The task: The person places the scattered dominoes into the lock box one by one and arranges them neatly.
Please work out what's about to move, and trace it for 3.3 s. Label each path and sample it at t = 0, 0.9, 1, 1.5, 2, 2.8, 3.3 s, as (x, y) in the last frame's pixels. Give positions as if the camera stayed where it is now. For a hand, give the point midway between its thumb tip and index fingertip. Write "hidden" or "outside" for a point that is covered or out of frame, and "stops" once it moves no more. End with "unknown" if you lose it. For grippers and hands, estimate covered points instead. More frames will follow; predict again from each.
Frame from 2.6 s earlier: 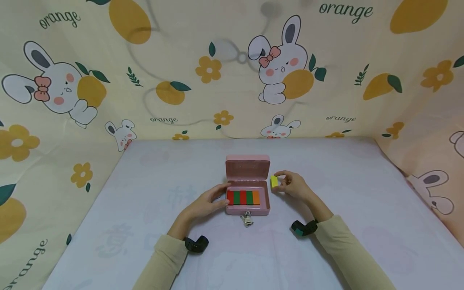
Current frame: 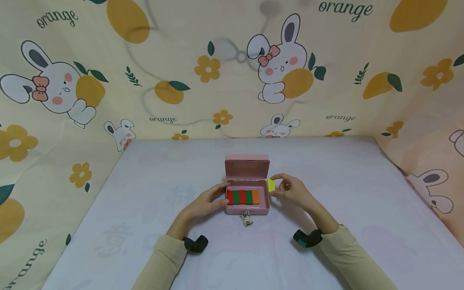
yellow domino: (271, 185) (266, 190) (266, 190) (263, 191) (262, 192) stops
right hand: (275, 187) (270, 191) (269, 191) (266, 192) (265, 193) stops

